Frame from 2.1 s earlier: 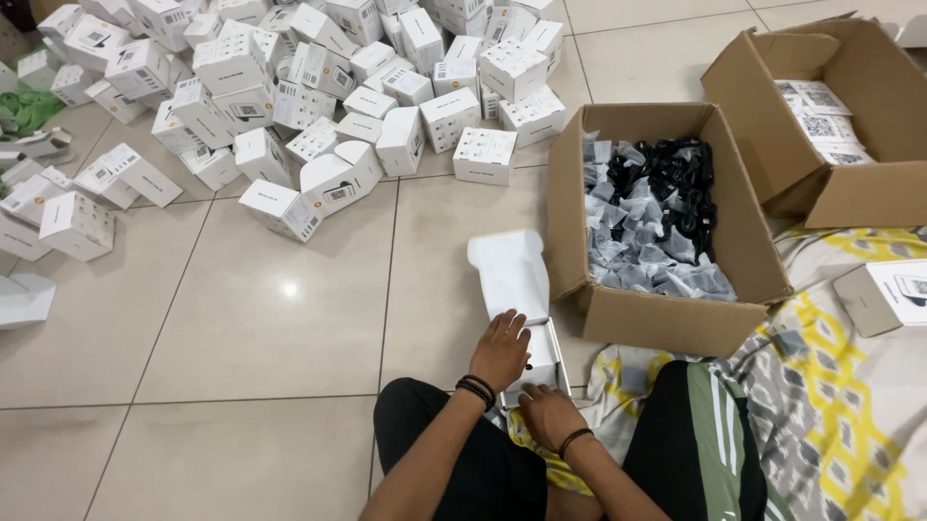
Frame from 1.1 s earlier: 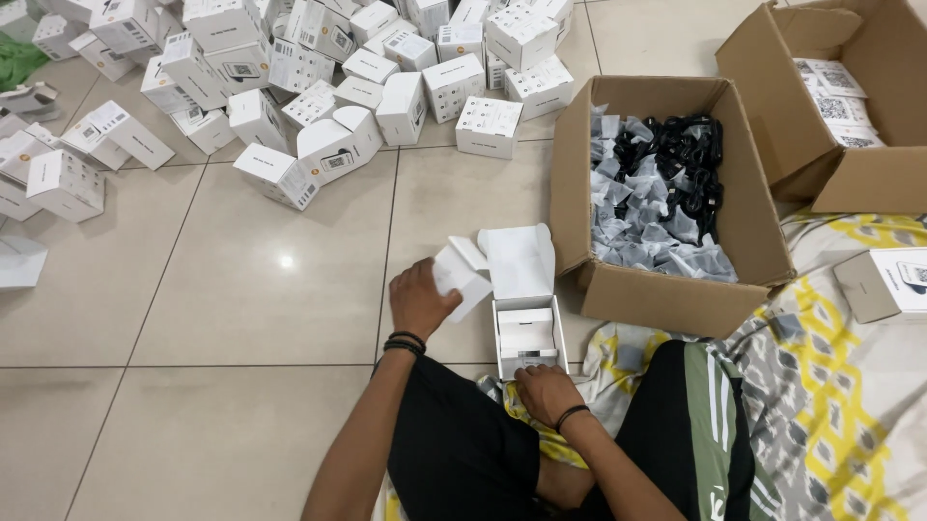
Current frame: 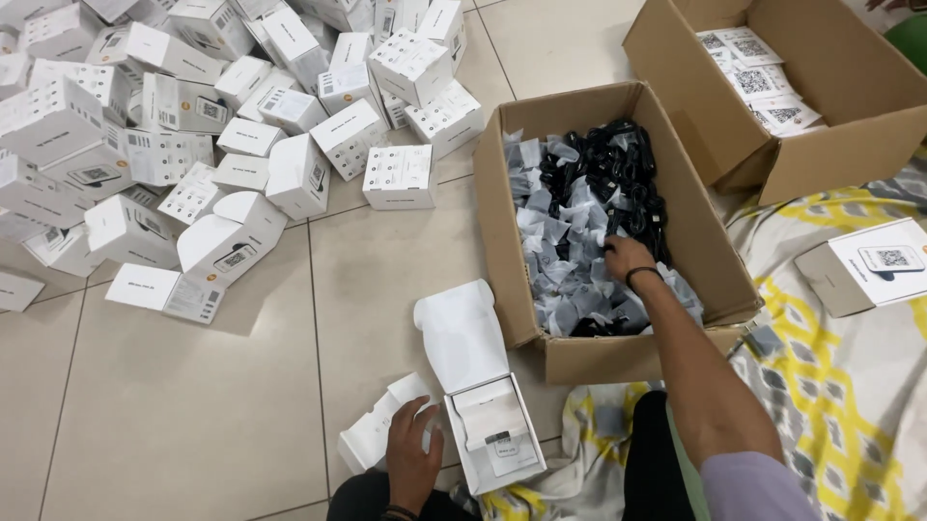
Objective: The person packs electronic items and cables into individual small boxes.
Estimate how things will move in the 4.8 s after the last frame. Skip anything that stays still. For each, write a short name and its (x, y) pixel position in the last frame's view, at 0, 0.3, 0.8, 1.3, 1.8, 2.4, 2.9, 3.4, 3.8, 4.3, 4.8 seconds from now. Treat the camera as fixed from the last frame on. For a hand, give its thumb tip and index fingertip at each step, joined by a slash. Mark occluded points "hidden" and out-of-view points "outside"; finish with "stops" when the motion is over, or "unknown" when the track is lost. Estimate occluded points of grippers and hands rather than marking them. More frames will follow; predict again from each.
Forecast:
white product box: (492, 427) (492, 427) (492, 427) (492, 427) (495, 425) (485, 456) (485, 442) (485, 442) (485, 442) (496, 397) (495, 393)
coiled black cable: hidden (619, 233) (488, 377) (497, 402) (489, 419) (492, 466) (465, 502) (465, 502) (465, 502) hidden hidden
small item in translucent bag: hidden hidden hidden hidden (556, 270) (555, 385) (480, 450) (517, 494) (519, 451) (500, 395) (498, 394)
left hand: (436, 430)/(433, 409) (442, 418)/(440, 399) (488, 374)/(494, 371) (497, 417)/(490, 399) (515, 472)/(505, 445) (536, 476)/(496, 423) (489, 478)/(493, 469) outside/(506, 489) (502, 493)/(514, 452) (477, 420)/(470, 379) (487, 428)/(472, 385)
right hand: (611, 255)/(606, 243) (612, 237)/(616, 236) (555, 270)/(555, 265) (572, 255)/(577, 252) (562, 275)/(554, 265) (580, 385)/(572, 376) (520, 485)/(512, 458) (536, 474)/(526, 474) (539, 441)/(530, 443) (508, 385)/(508, 392) (508, 390)/(509, 386)

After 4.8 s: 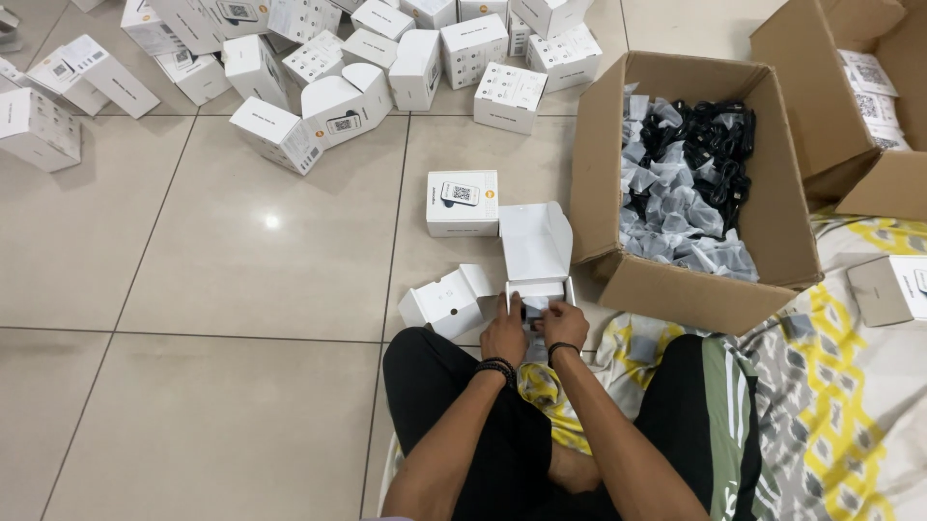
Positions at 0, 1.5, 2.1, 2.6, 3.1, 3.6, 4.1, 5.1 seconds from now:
white product box: (539, 301) (538, 309) (537, 311) (534, 312) (531, 317) (531, 306) (529, 330) (544, 312)
white cardboard insert: (448, 302) (539, 319) (539, 318) (535, 311) (531, 312) (531, 312) hidden hidden
left hand: (517, 333)/(515, 293) (503, 333)/(505, 302) (518, 330)/(512, 310) (507, 315)/(496, 288) (492, 251)/(493, 255) (484, 256)/(501, 257) (511, 306)/(495, 290) (501, 308)/(498, 294)
right hand: (545, 308)/(545, 306) (569, 327)/(577, 306) (567, 334)/(573, 312) (563, 349)/(566, 306) (567, 273)/(565, 268) (602, 262)/(576, 265) (557, 310)/(567, 295) (598, 298)/(582, 286)

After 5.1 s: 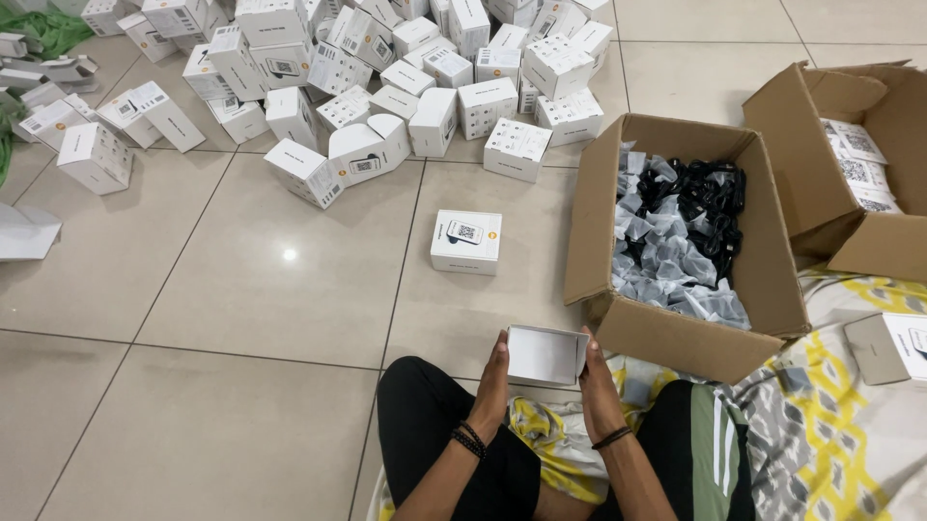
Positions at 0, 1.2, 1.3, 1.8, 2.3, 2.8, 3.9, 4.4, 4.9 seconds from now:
white product box: (546, 356) (662, 382) (719, 384) (922, 283) stops
white product box: (466, 242) (466, 242) (466, 242) (466, 242) (462, 240) (494, 282) (513, 337) (518, 352) (533, 353)
left hand: (502, 347)/(501, 334) (639, 418)/(621, 377) (692, 428)/(681, 374) (670, 368)/(674, 333) (494, 356)/(487, 342) (461, 326)/(452, 323) (482, 342)/(474, 340) (481, 335)/(477, 330) (515, 371)/(506, 341)
right hand: (596, 342)/(583, 331) (737, 415)/(714, 407) (789, 432)/(773, 421) (862, 320)/(852, 318) (488, 268)/(492, 256) (480, 341)/(486, 311) (515, 351)/(528, 323) (557, 348)/(549, 353) (567, 364)/(570, 370)

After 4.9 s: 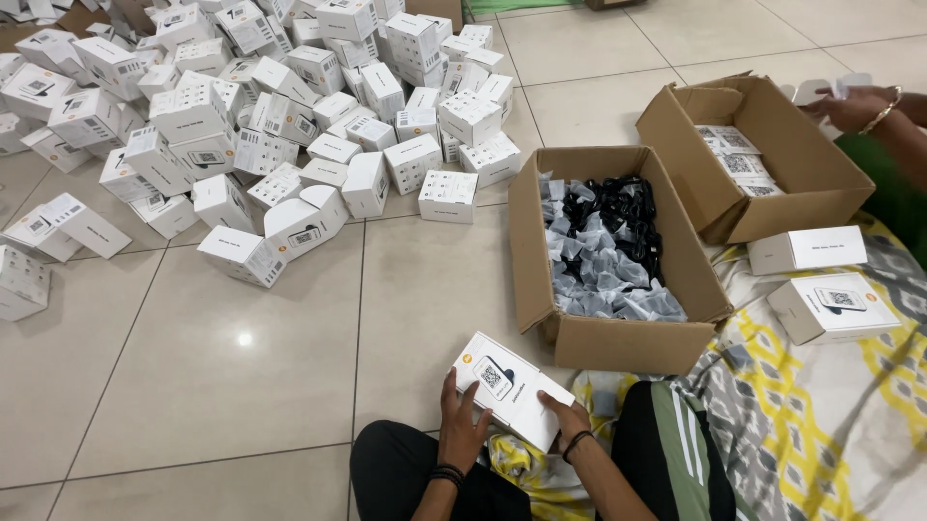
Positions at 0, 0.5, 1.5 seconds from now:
white product box: (504, 388) (497, 364) (507, 386)
left hand: (489, 410)/(475, 382) (497, 426)/(502, 401) (510, 395)/(506, 371)
right hand: (539, 391)/(544, 396) (524, 410)/(522, 402) (506, 450)/(499, 427)

